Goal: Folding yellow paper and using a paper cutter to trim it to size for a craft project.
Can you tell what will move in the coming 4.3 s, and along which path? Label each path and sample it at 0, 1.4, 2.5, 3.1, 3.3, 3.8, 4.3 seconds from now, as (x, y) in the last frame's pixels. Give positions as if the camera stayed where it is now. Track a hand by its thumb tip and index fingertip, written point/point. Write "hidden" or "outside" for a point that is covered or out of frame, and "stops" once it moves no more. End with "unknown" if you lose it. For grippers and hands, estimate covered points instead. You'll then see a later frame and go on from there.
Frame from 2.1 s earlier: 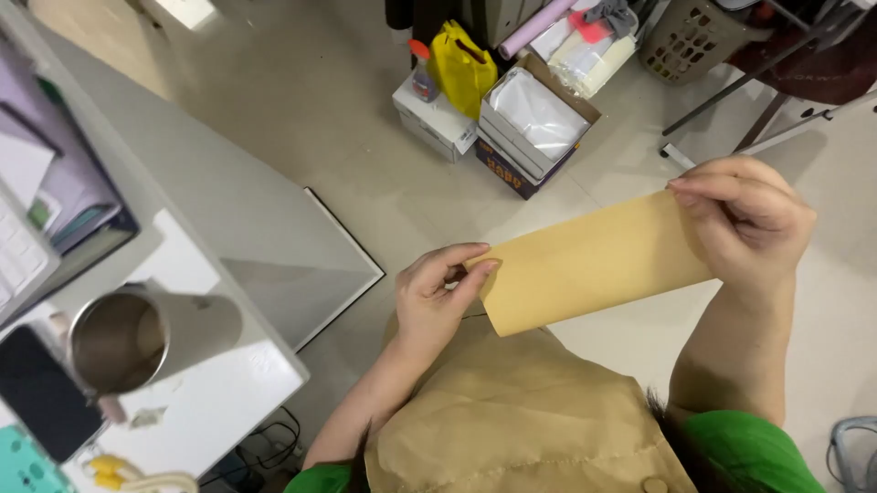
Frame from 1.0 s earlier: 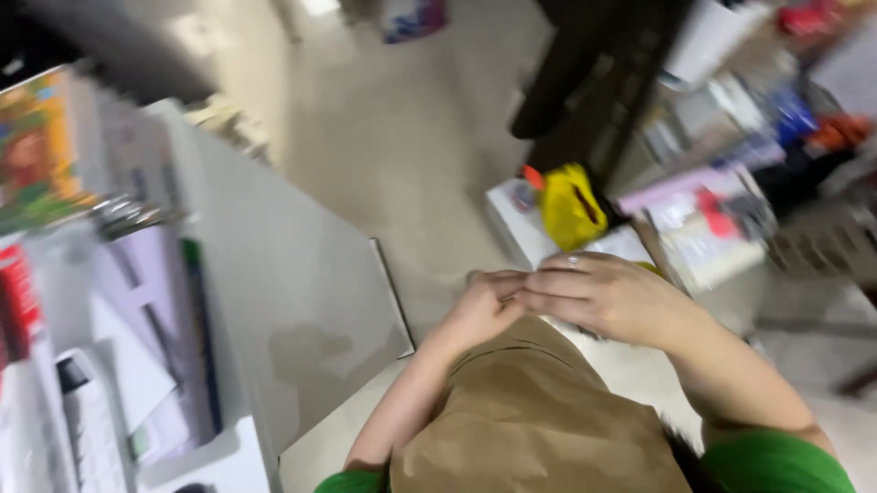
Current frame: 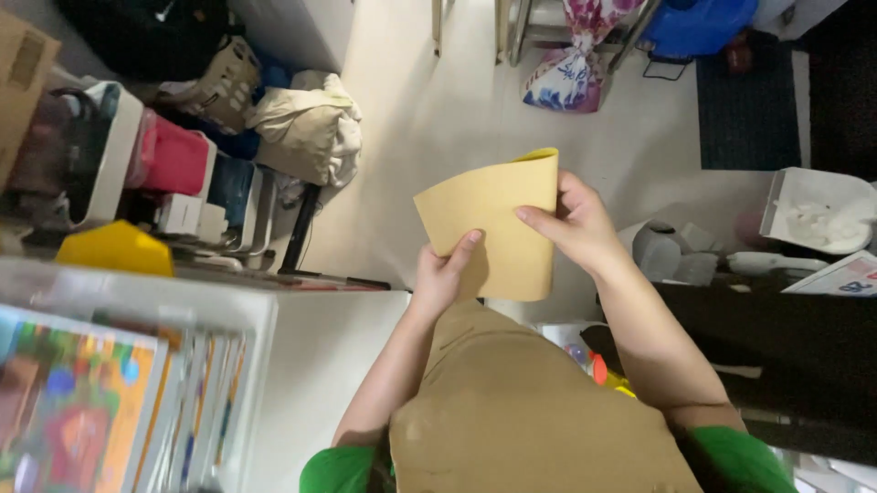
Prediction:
yellow and tan paper sheet: (496, 226) outside outside outside outside outside outside
left hand: (482, 226)/(482, 242) outside outside outside outside outside outside
right hand: (516, 211)/(529, 181) outside outside outside outside outside outside

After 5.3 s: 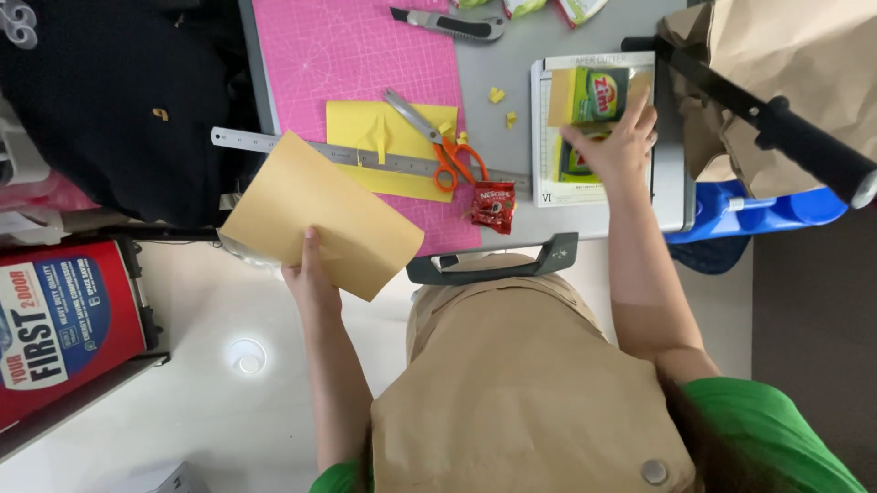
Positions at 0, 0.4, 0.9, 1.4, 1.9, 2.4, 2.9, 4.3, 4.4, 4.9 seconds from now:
yellow and tan paper sheet: (322, 219) (292, 221) (276, 232) (282, 229) (277, 230) (301, 244) (310, 214) (536, 168) (574, 169) (592, 165)
green Zim sponge pack: (600, 93) (604, 92) (583, 110) (568, 122) (393, 130) (341, 164) stops
green Zim sponge pack: (578, 159) (572, 153) (554, 184) (544, 195) (407, 219) (392, 237) stops
small tan paper rectangle: (563, 97) (563, 97) (563, 97) (563, 97) (563, 97) (563, 97) (574, 105) (404, 121) stops
guillotine paper cutter: (595, 130) (595, 130) (595, 130) (595, 130) (595, 130) (595, 130) (595, 130) (568, 131) (564, 131) (566, 138)
left hand: (310, 230)/(301, 232) (276, 234)/(280, 228) (259, 247)/(264, 241) (262, 237)/(261, 238) (254, 243)/(257, 246) (275, 251)/(285, 255) (284, 215)/(291, 228) (538, 171)/(482, 186) (577, 170)/(536, 166) (595, 157)/(561, 163)
right hand: (563, 130)/(651, 88) (573, 108)/(629, 103) (561, 135)/(621, 108) (539, 149)/(598, 113) (372, 166)/(414, 122) (391, 155)/(415, 114) (530, 141)/(537, 126) (622, 182)/(658, 151) (613, 187)/(647, 151) (742, 184)/(784, 128)

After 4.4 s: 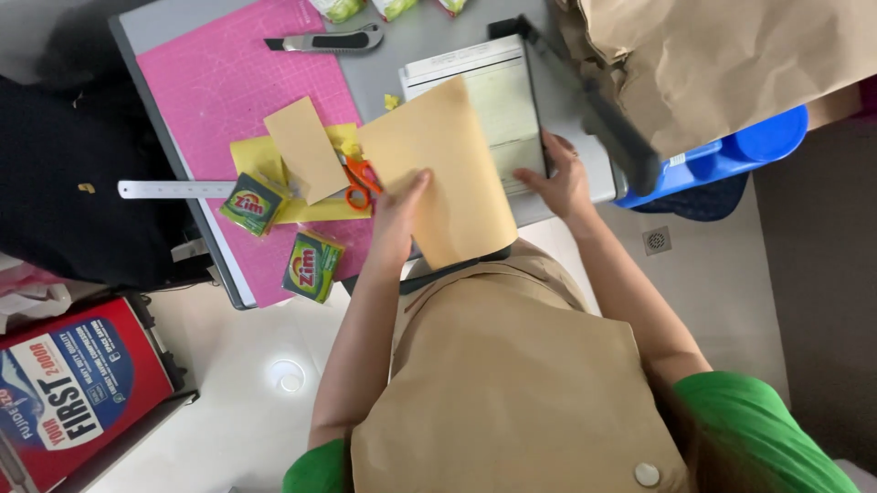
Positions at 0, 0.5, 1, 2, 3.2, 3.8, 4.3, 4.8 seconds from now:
yellow and tan paper sheet: (441, 171) (470, 160) (471, 158) (533, 126) (525, 119) stops
guillotine paper cutter: (486, 116) (469, 129) (451, 129) stops
left hand: (433, 176)/(412, 173) (462, 154)/(447, 162) (449, 145)/(439, 152) (517, 156)/(502, 108) (532, 133)/(504, 76) (532, 130)/(504, 76) (531, 129)/(505, 73) (528, 125)/(515, 81)
right hand: (515, 172)/(544, 129) (571, 165)/(589, 102) unknown

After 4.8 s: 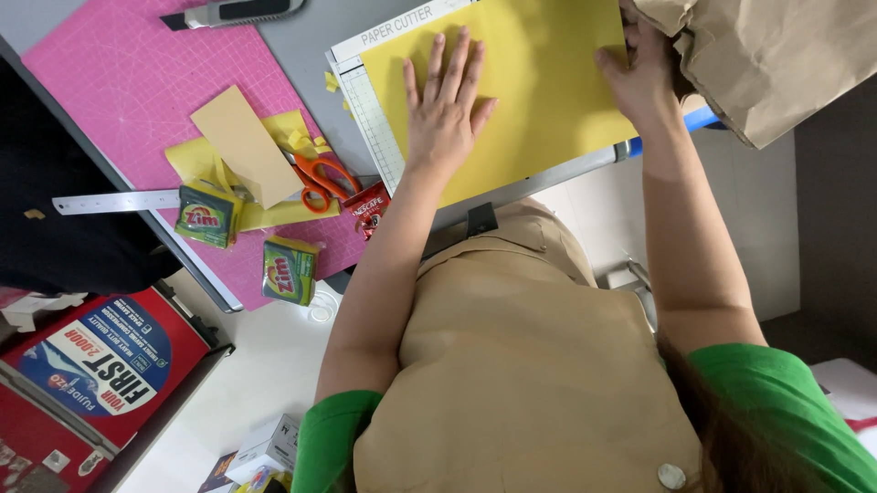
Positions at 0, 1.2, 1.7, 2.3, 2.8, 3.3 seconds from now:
yellow and tan paper sheet: (500, 85) (508, 113) (499, 101) (510, 103) (510, 105) (500, 111)
left hand: (501, 99)/(480, 43) (516, 165)/(479, 49) (484, 144)/(480, 43) (482, 159)/(487, 34) (436, 131)/(421, 49) (418, 158)/(379, 61)
right hand: (599, 51)/outside (505, 169)/(528, 112) (501, 172)/(497, 114) (460, 201)/(450, 188) (445, 199)/(418, 191) (440, 202)/(416, 195)

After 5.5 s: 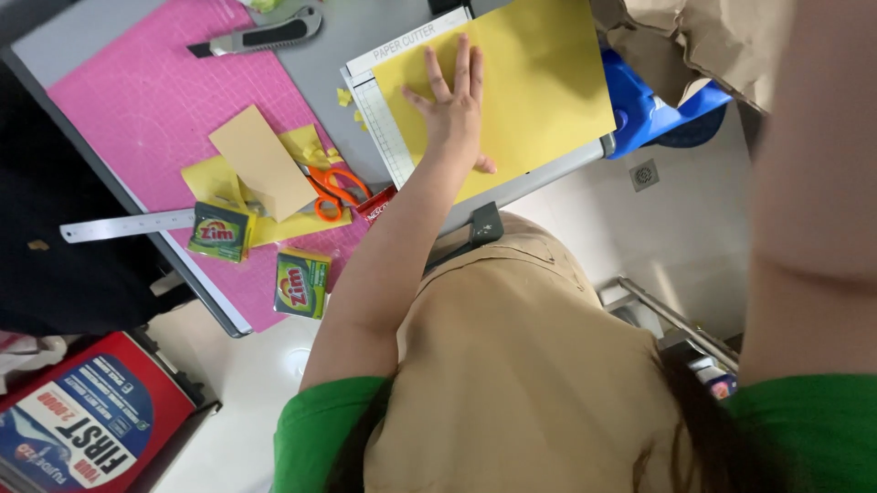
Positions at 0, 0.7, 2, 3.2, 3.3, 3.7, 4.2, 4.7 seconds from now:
yellow and tan paper sheet: (496, 93) (500, 98) (453, 124) (439, 124) (439, 125) (441, 127) (425, 148) (235, 492)
yellow and tan half sheet: hidden hidden (554, 72) (554, 72) (554, 72) (556, 71) (550, 100) (177, 409)
left hand: (491, 172)/(475, 50) (497, 173)/(480, 50) (458, 206)/(475, 183) (400, 192)/(386, 182) (399, 192)/(386, 181) (401, 193)/(389, 181) (396, 214)/(386, 200) outside
right hand: outside/(618, 33) (550, 222)/(540, 212) (546, 155)/(535, 141) (554, 174)/(571, 139) (555, 168)/(578, 134) (595, 135)/(615, 124) (649, 184)/(670, 178) outside

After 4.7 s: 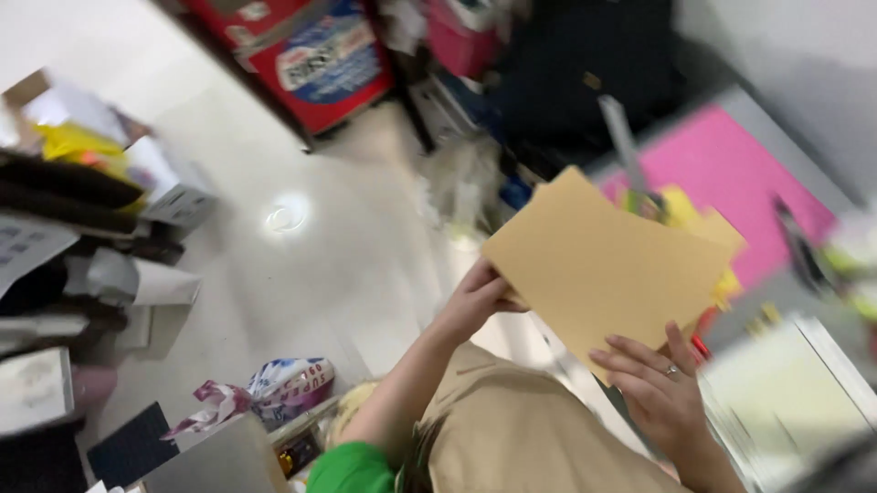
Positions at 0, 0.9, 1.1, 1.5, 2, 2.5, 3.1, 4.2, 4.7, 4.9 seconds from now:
yellow and tan paper sheet: (603, 271) (142, 87) (67, 56) outside outside outside outside outside outside outside
yellow and tan half sheet: (713, 240) (85, 81) (15, 64) outside outside outside outside outside outside outside
left hand: (512, 282)/(530, 271) (103, 147)/(102, 136) (41, 110)/(38, 110) outside outside outside outside outside outside outside
right hand: (618, 379)/(611, 381) (190, 77)/(178, 68) (112, 35)/outside outside outside outside outside outside outside outside

